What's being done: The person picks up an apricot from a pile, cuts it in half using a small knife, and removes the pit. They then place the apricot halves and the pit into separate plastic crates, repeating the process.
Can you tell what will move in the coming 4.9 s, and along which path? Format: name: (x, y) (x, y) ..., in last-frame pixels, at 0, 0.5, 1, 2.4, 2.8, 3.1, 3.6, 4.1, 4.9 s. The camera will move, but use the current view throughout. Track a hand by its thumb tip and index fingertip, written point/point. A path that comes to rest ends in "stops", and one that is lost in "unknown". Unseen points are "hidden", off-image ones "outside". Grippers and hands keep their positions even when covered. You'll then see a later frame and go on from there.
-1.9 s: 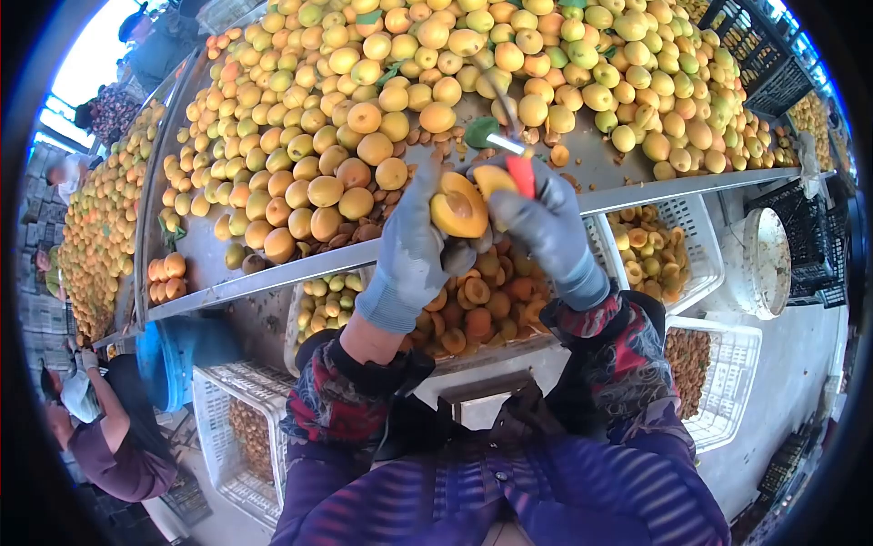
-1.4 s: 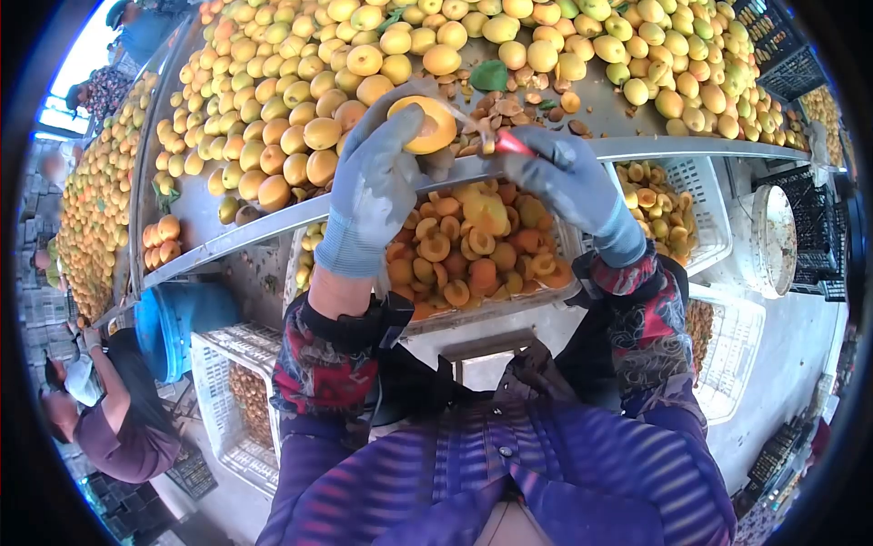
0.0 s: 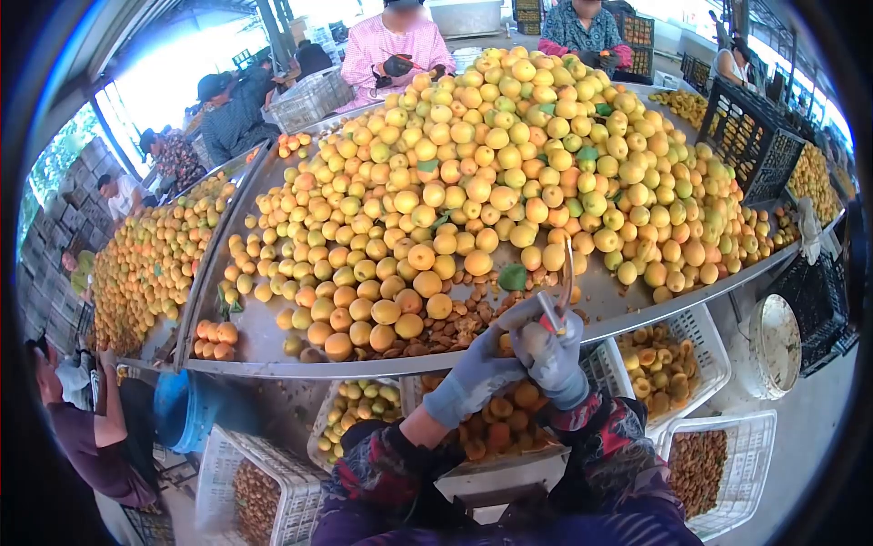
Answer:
small curved knife with red handle: (557, 311) (605, 285) (567, 324) (581, 278) (574, 277) (592, 273) (514, 309) (542, 302) (493, 325)
yellow-orange apricot: (439, 306) (439, 306) (439, 306) (439, 306) (439, 306) (439, 306) (439, 306) (437, 301) (466, 300)
left hand: (525, 367)/(521, 327) (535, 355)/(530, 321) (525, 376)/(527, 330) (533, 368)/(523, 304) (533, 354)/(523, 300) (491, 308)/(503, 313) (474, 297)/(477, 282) (438, 316)/(438, 296) (460, 307)/(468, 276)
right hand: (524, 337)/(510, 324) (574, 289)/(551, 296) (515, 341)/(513, 324) (588, 271)/(549, 290) (588, 270)/(550, 284) (586, 261)/(558, 276) (506, 334)/(513, 328) (530, 322)/(523, 316) (508, 334)/(488, 350)

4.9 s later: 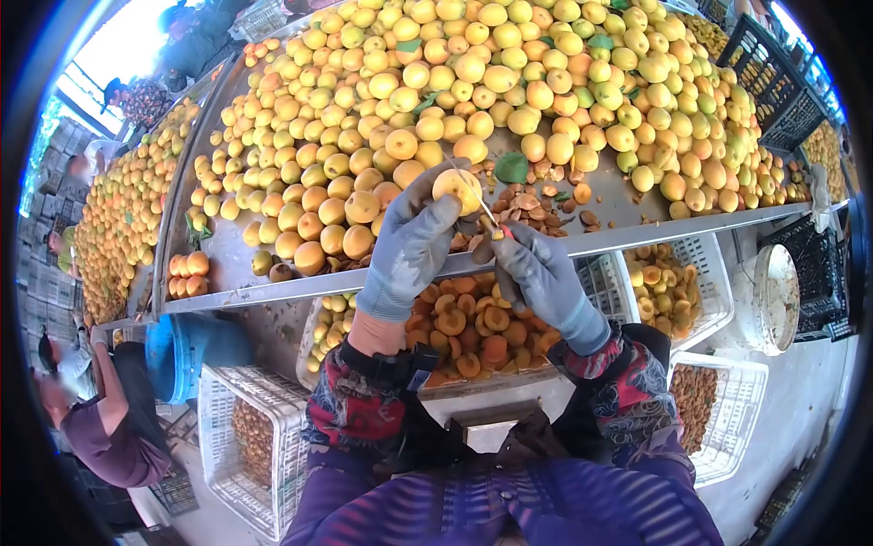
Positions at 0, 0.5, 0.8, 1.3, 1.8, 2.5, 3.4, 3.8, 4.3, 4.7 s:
small curved knife with red handle: (492, 225) (488, 230) (486, 230) (486, 226) (479, 229) (478, 231) (525, 197) (515, 200) (496, 230) (536, 204)
yellow-orange apricot: (457, 191) (462, 194) (459, 195) (462, 190) (451, 184) (446, 184) (453, 197) (497, 221) (479, 227) (486, 235)
left hand: (448, 201)/(458, 160) (468, 209)/(467, 167) (464, 207)/(462, 168) (467, 199)/(467, 165) (433, 186)/(443, 158) (410, 174)/(443, 164) (440, 186)/(456, 176) (473, 213)/(491, 200) (456, 215)/(476, 234) (452, 213)/(486, 241)
right hand: (513, 238)/(485, 258) (502, 250)/(489, 249) (489, 242)/(480, 246) (484, 243)/(486, 247) (479, 248)/(484, 249) (475, 251)/(489, 249) (509, 239)/(506, 219) (491, 235)/(501, 208) (475, 249)/(492, 220) (506, 236)/(507, 223)

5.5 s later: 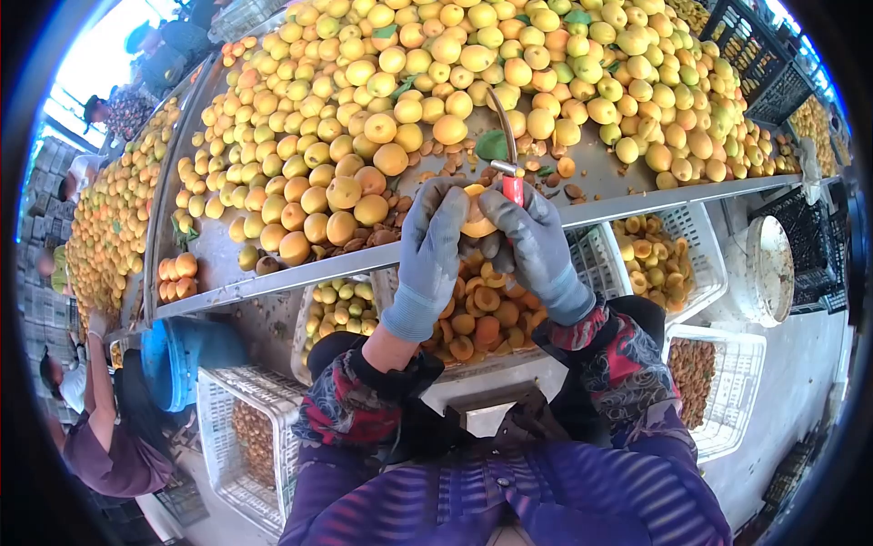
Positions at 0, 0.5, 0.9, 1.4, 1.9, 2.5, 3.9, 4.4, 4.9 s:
small curved knife with red handle: (509, 169) (499, 168) (504, 167) (514, 163) (474, 225) (495, 190) (472, 190) (433, 159) (448, 149)
yellow-orange apricot: (476, 213) (476, 222) (480, 221) (491, 216) (477, 277) hidden hidden hidden hidden
yellow apricot: (371, 209) (371, 209) (371, 209) (371, 209) (358, 198) (343, 185) (444, 188) (404, 161) (414, 149)
left hand: (459, 192)/(470, 190) (453, 187)/(466, 191) (453, 194)/(464, 198) (492, 224)/(486, 196) (431, 182)/(432, 172) (376, 217)/(370, 193) (424, 176)/(450, 161) (378, 143)/(415, 144) (404, 138)/(418, 136)
right hand: (492, 194)/(481, 203) (486, 203)/(484, 210) (492, 195)/(488, 215) (499, 185)/(487, 197) (477, 241)/(476, 247) (494, 221)/(486, 218) (488, 207)/(465, 221) (432, 174)/(418, 178) (449, 168)/(467, 154)

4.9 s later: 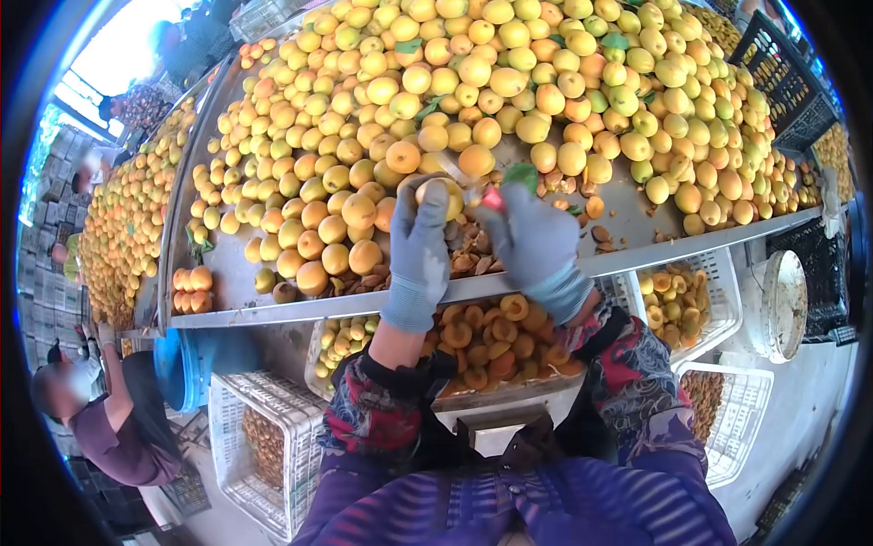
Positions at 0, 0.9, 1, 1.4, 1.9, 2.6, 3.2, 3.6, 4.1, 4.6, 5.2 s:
small curved knife with red handle: (476, 194) (467, 240) (465, 235) (463, 231) (458, 238) (462, 236) (461, 235) (465, 235) (502, 191) (504, 221) (520, 199)
yellow apricot: (441, 199) (430, 220) (428, 218) (428, 207) (404, 205) (414, 202) (427, 210) (431, 210) (472, 232) (475, 252) (496, 252)
left hand: (431, 188)/(445, 182) (403, 209)/(442, 181) (401, 205)/(436, 178) (414, 207)/(429, 182) (390, 205)/(402, 176) (411, 204)/(424, 181) (400, 195)/(420, 186) (422, 203)/(434, 183) (472, 232)/(471, 191) (467, 243)/(479, 247) (483, 244)/(491, 238)
right hand: (476, 216)/(496, 199) (472, 257)/(473, 255) (469, 249)/(471, 248) (459, 256)/(469, 257) (455, 260)/(479, 260) (464, 264)/(483, 257) (457, 261)/(483, 255) (464, 257)/(466, 259) (492, 229)/(485, 198) (484, 257)/(489, 244) (523, 229)/(500, 226)

